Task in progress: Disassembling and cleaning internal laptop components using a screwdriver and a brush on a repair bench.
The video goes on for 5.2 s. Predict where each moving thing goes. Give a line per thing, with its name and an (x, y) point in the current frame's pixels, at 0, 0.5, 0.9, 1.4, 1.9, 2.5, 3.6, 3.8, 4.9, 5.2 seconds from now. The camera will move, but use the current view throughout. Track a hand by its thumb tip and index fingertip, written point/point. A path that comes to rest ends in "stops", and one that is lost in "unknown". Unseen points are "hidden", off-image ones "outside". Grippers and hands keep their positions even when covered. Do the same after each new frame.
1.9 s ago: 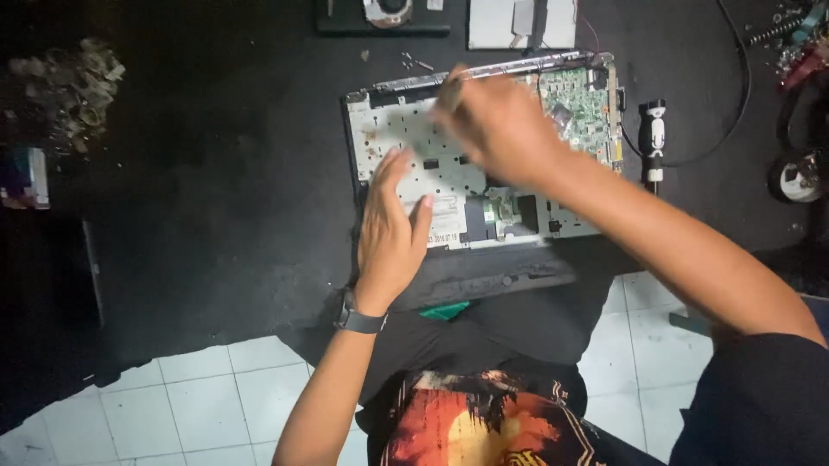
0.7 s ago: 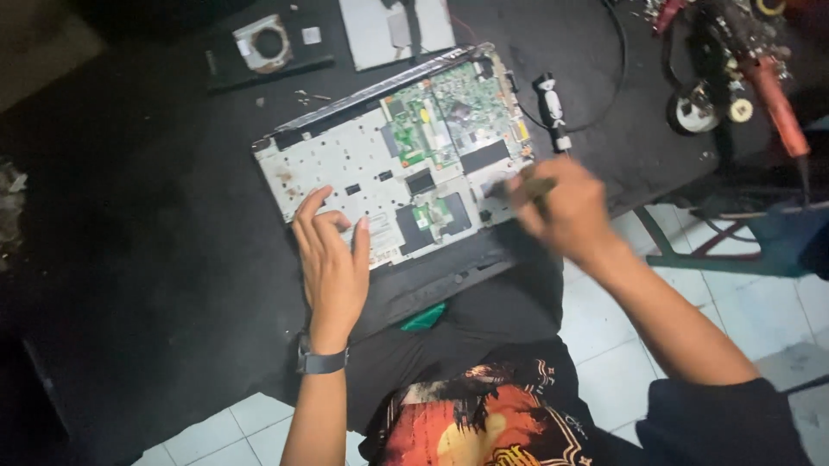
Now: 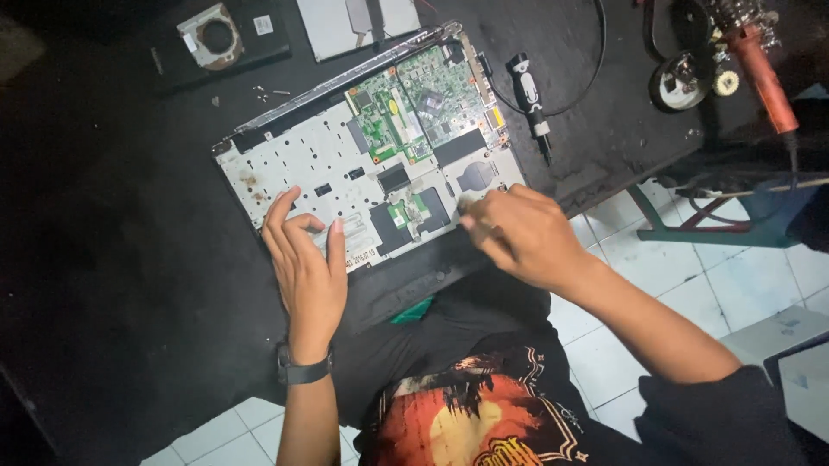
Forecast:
wooden-handled paintbrush: (482, 220) (577, 53) (552, 76) stops
black and white screwdriver: (530, 104) (530, 104) (530, 104) (537, 9) outside outside stops
left hand: (335, 223)/(323, 231) (334, 226)/(322, 236) (336, 225)/(324, 231) (412, 175)/(380, 114) (410, 166)/(384, 111) stops
right hand: (470, 220)/(481, 230) (553, 60)/(602, 45) (521, 97)/(546, 73) (539, 6)/outside outside (462, 11)/outside (461, 14)/outside (471, 9)/outside (463, 7)/outside (473, 7)/outside

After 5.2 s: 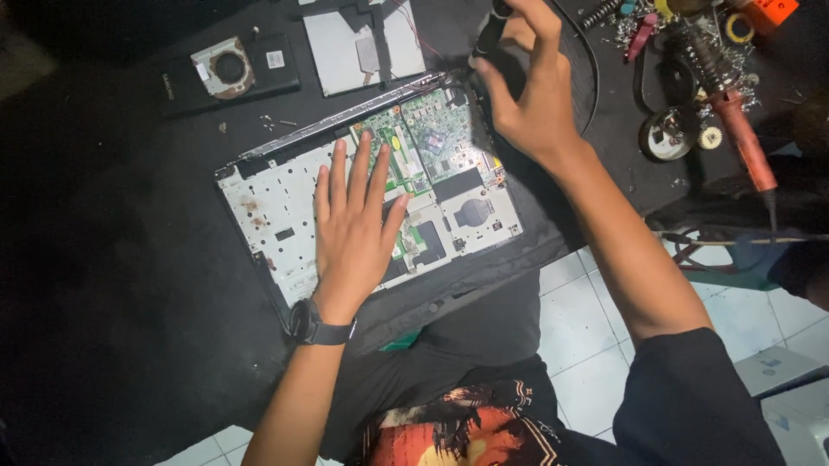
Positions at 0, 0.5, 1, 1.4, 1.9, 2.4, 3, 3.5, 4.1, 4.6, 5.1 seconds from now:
black and white screwdriver: (488, 36) (495, 34) (534, 35) (509, 185) (500, 187) (475, 169) (489, 169) (374, 76) (356, 95) stops
left hand: (410, 199)/(388, 146) (410, 199)/(388, 145) (409, 201)/(386, 147) (393, 235)/(410, 212) (385, 240)/(399, 228) (243, 122)/(245, 124) (267, 127)/(267, 111) (401, 216)/(370, 157) (397, 212)/(367, 172) (399, 215)/(369, 161) (399, 215)/(368, 161)
right hand: (481, 55)/(512, 3) (481, 56)/(522, 5) (505, 50)/(587, 3) (465, 197)/(564, 148) (457, 199)/(524, 158) (449, 189)/(508, 145) (461, 181)/(531, 147) (359, 101)/(391, 43) (343, 120)/(354, 67) (356, 114)/(374, 66) (352, 114)/(368, 65)

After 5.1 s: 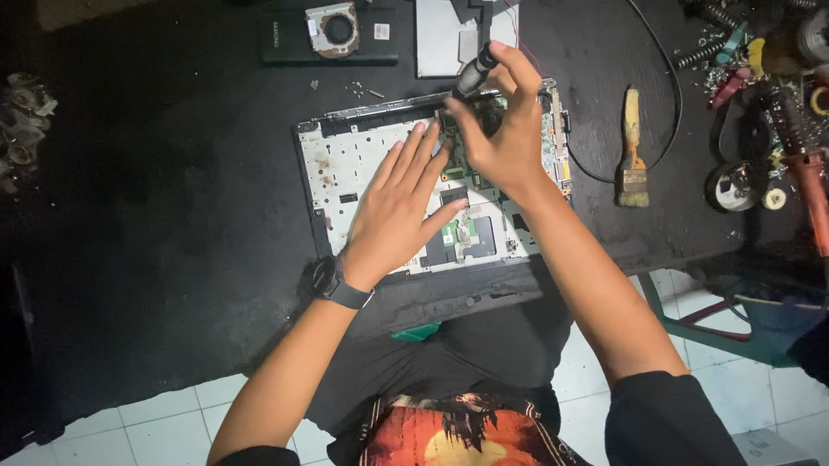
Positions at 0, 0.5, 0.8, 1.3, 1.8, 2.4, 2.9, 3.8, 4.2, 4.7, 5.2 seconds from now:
black and white screwdriver: (469, 79) (471, 79) (471, 78) (470, 78) (469, 79) (504, 57) (515, 66) (513, 63) (521, 65) (543, 154) (515, 167)
left hand: (466, 203)/(448, 146) (465, 204)/(446, 152) (466, 203)/(444, 157) (466, 204)/(447, 154) (465, 205)/(444, 156) (465, 204)/(452, 140) (454, 128)/(444, 111) (340, 88)/(340, 78) (352, 91)/(361, 90) (464, 199)/(469, 145) (466, 197)/(467, 145)
right hand: (451, 96)/(494, 50) (454, 94)/(498, 51) (455, 96)/(492, 50) (457, 97)/(487, 53) (455, 100)/(489, 54) (475, 73)/(542, 27) (484, 82)/(558, 31) (484, 81)/(556, 30) (490, 76)/(571, 34) (509, 166)/(588, 134) (501, 183)/(552, 151)

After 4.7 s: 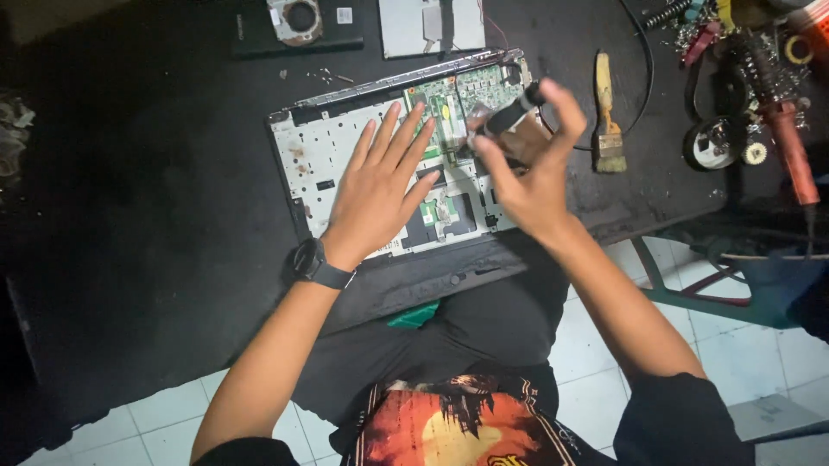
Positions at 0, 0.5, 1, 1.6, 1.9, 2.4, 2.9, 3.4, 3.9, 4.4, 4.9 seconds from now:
black and white screwdriver: (503, 119) (484, 138) (474, 147) (472, 146) (472, 148) (474, 151) (476, 149) (475, 148) (475, 147) (474, 146) (505, 134)
left hand: (438, 176)/(437, 120) (438, 174)/(435, 121) (438, 175)/(434, 120) (439, 174)/(435, 121) (438, 174)/(436, 121) (438, 174)/(436, 120) (438, 173)/(435, 120) (437, 174)/(434, 121) (438, 173)/(434, 120) (438, 173)/(435, 119) (443, 178)/(441, 150)
right hand: (474, 136)/(539, 91) (474, 157)/(517, 118) (461, 165)/(497, 129) (456, 166)/(488, 130) (445, 165)/(482, 127) (451, 164)/(490, 129) (455, 161)/(499, 129) (454, 160)/(499, 128) (456, 161)/(503, 123) (454, 163)/(500, 122) (486, 147)/(543, 119)

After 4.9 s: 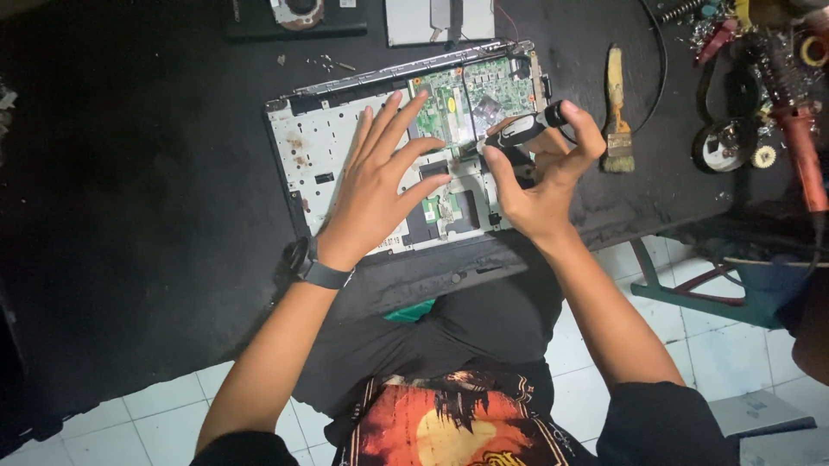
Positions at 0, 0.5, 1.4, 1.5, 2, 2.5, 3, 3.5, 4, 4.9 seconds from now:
wooden-handled paintbrush: (617, 113) (617, 113) (617, 113) (617, 113) (617, 113) (617, 113) (636, 51) (441, 106) (484, 92) (533, 151)
black and white screwdriver: (516, 132) (530, 136) (534, 142) (535, 142) (649, 105) (616, 100) (586, 99) stops
left hand: (448, 175)/(447, 146) (428, 137)/(425, 135) (319, 49)/(299, 55) (316, 40)/(297, 50) (439, 200)/(430, 129) (442, 194)/(425, 125) (443, 190)/(436, 127) (445, 192)/(425, 146) (441, 193)/(432, 132) (444, 193)/(430, 139)
right hand: (493, 144)/(556, 118) (501, 143)/(563, 118) (499, 146)/(556, 119) (498, 146)/(556, 119) (571, 114)/(677, 69) (591, 102)/(621, 47) (623, 76)/(639, 78) (445, 123)/(451, 103) (479, 100)/(481, 100) (518, 162)/(532, 157)

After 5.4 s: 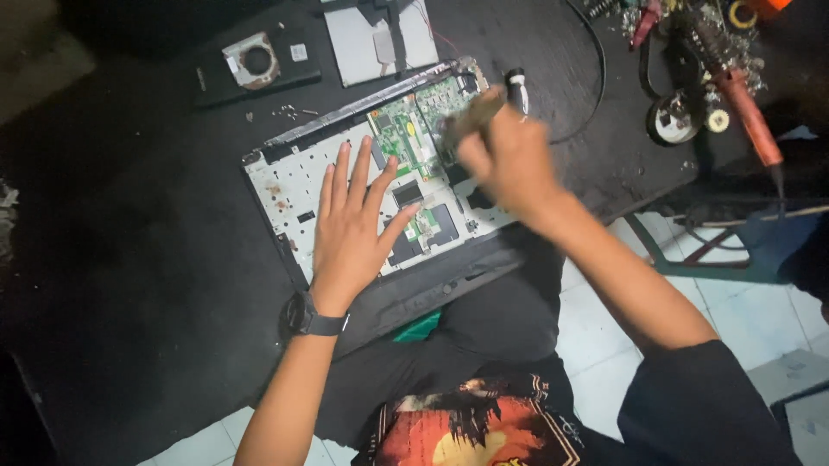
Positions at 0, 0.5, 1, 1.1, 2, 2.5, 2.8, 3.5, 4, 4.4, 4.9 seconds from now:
wooden-handled paintbrush: (471, 118) (397, 89) (478, 103) (489, 100) (478, 91) (398, 123) (419, 94) (501, 41) (526, 145) (539, 98) (544, 108)
right hand: (462, 129)/(466, 128) (399, 91)/(399, 98) (474, 107)/(472, 115) (485, 106)/(482, 112) (472, 97)/(469, 101) (388, 134)/(390, 126) (416, 99)/(420, 101) (492, 47)/(503, 53) (519, 145)/(531, 151) (527, 97)/(532, 104) (534, 105)/(537, 112)

